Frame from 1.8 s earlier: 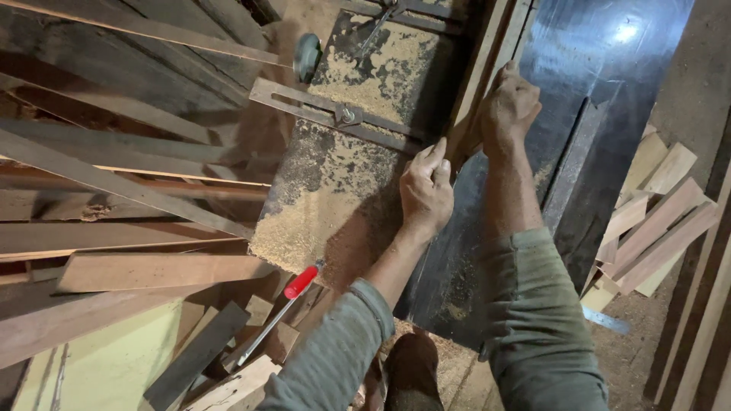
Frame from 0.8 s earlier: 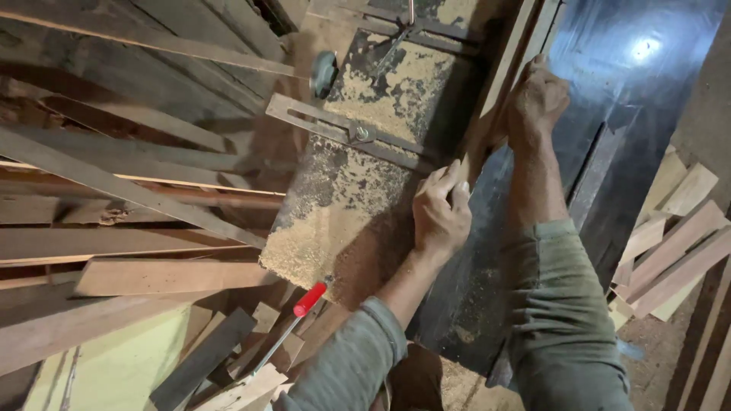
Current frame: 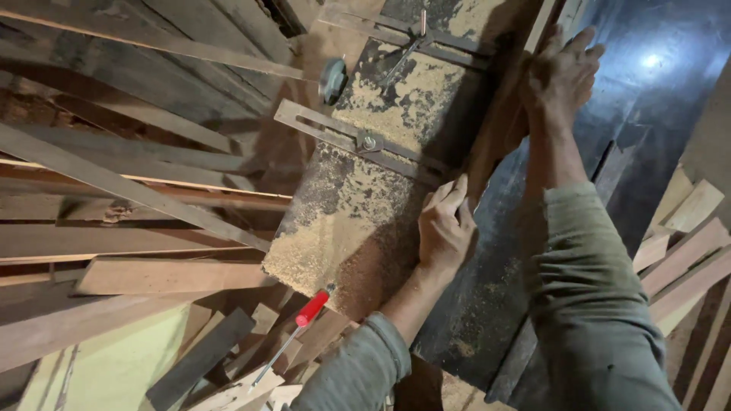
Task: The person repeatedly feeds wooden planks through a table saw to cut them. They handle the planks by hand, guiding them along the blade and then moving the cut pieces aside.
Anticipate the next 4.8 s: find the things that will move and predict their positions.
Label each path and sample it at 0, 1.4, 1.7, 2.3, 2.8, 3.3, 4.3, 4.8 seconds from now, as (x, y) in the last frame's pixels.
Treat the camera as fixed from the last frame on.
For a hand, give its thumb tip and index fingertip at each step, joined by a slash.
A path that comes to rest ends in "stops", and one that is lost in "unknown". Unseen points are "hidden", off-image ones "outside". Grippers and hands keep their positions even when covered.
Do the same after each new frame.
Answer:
thin grey-faced wooden slab: (565, 29) outside outside outside (704, 314) outside outside outside
pale pink wooden board: (555, 29) outside outside outside (696, 299) (690, 320) (651, 299) (651, 299)
left hand: (464, 202)/(463, 176) (477, 191)/(473, 174) (478, 197)/(471, 183) (474, 201)/(454, 184) (464, 202)/(453, 183) outside/(688, 394) outside outside
right hand: (555, 32)/(593, 29) outside outside outside (730, 348)/(723, 343) outside/(692, 401) outside outside

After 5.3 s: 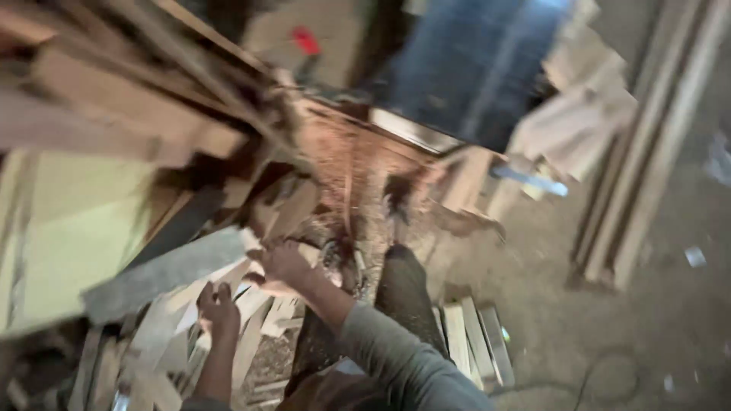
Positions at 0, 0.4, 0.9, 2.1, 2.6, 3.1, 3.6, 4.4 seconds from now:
thick brown wooden plank: (466, 180) (466, 180) (458, 159) (509, 198) (404, 93) (397, 79) (401, 57) (407, 38)
left hand: (221, 284)/(208, 283) (389, 256)/(380, 250) (447, 195)/(435, 189) (456, 273)/(443, 206) (388, 180)/(381, 162) (380, 142)/(372, 154) (383, 117)/(374, 129) (385, 98)/(380, 103)
right hand: (244, 280)/(244, 254) (435, 264)/(433, 267) (458, 289)/(457, 292) (492, 208)/(497, 199) (381, 65)/(414, 58) (404, 34)/(417, 46) (415, 9)/(423, 25) outside/(420, 6)

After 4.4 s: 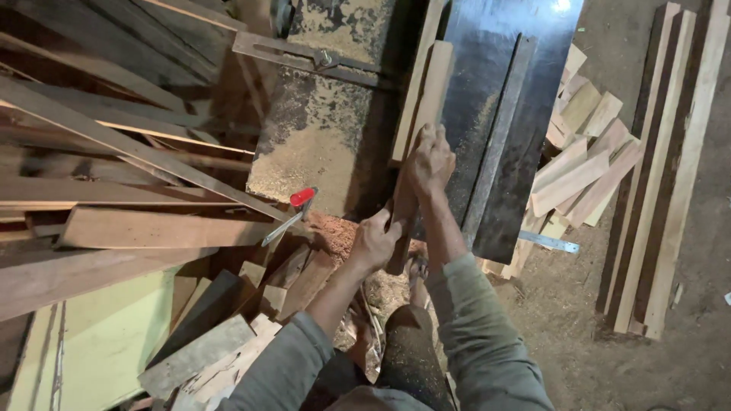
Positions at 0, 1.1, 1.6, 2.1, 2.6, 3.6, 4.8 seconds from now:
thick brown wooden plank: (419, 154) (420, 126) (427, 130) (435, 109) (434, 102) (426, 85) (438, 48)
left hand: (402, 224)/(397, 222) (396, 239)/(406, 212) (390, 251)/(398, 219) (389, 239)/(393, 212) (389, 227)/(397, 208) (388, 192)/(395, 133) (393, 96)/(404, 116)
right hand: (432, 125)/(430, 126) (439, 99)/(437, 110) (420, 148)/(433, 144) (421, 135)/(432, 132) (423, 126)/(434, 123) (410, 141)/(437, 130) (413, 111)/(440, 105)

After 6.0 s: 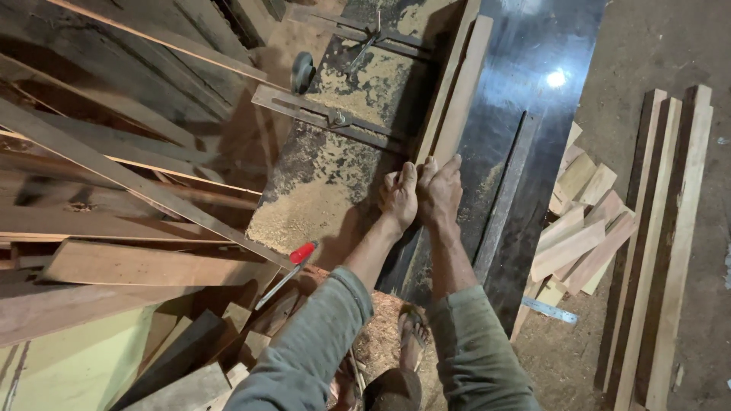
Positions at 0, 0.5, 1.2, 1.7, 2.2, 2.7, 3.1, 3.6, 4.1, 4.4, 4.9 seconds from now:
thick brown wooden plank: (458, 103) (462, 95) (460, 95) (461, 93) (466, 82) (469, 73) (470, 71) (470, 69) (473, 62) (476, 57) (479, 47)
left hand: (410, 162)/(408, 168) (412, 165)/(408, 168) (411, 164)/(408, 169) (410, 166)/(410, 166) (416, 169)/(410, 163) (418, 176)/(412, 165) (419, 185)/(412, 173) stops
right hand: (431, 158)/(454, 156) (436, 149)/(460, 147) (441, 137)/(461, 136) (443, 126)/(465, 127) (447, 119)/(467, 119) (450, 110)/(469, 112) (452, 103)/(470, 107) (454, 96)/(471, 103) (459, 88)/(472, 95) (458, 84)/(474, 89) (462, 79)/(478, 84)

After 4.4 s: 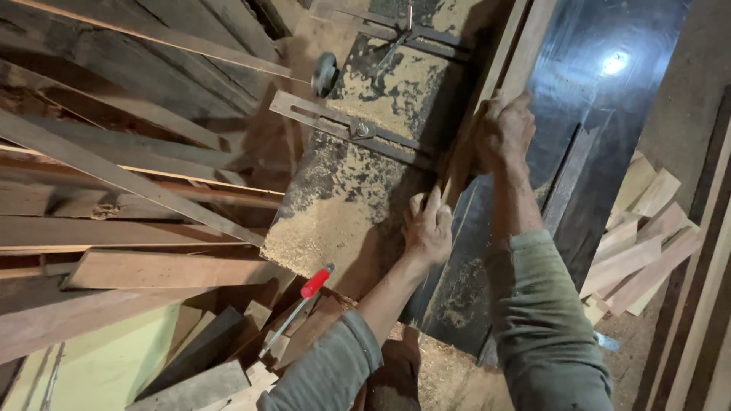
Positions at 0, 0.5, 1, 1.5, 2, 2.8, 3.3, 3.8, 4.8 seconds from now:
thick brown wooden plank: (523, 59) (528, 47) (533, 36) (541, 6) outside (695, 85) outside outside (427, 328)
left hand: (445, 209)/(440, 188) (446, 209)/(439, 188) (447, 211)/(439, 190) (447, 216)/(438, 193) (448, 210)/(439, 192) (454, 230)/(434, 197) outside outside/(436, 406) (392, 396)/(393, 378)
right hand: (500, 92)/(519, 96) (504, 85)/(524, 90) (506, 74)/(522, 81) (516, 49)/(533, 60) outside outside outside outside (439, 311)/(444, 297)

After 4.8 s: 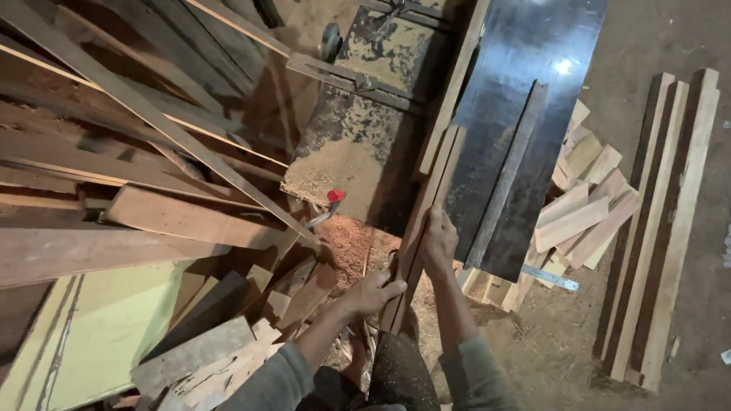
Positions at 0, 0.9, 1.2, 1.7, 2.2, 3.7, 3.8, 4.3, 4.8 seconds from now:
thick brown wooden plank: (424, 228) (437, 184) (439, 176) (446, 165) (449, 155) (460, 118) (462, 115) (464, 106) (466, 94)
left hand: (398, 286)/(396, 280) (418, 242)/(409, 239) (415, 234)/(415, 229) (410, 275)/(428, 234) (406, 262)/(427, 222) (418, 220)/(437, 185) (419, 218)/(438, 183) (421, 203)/(445, 170) (413, 194)/(447, 157)
right hand: (435, 203)/(437, 204) (449, 158)/(442, 166) (450, 154)/(437, 168) (451, 149)/(440, 166) (454, 136)/(442, 155) (464, 103)/(453, 122) (465, 101)/(454, 119) (448, 174)/(444, 172) (446, 158)/(444, 156)

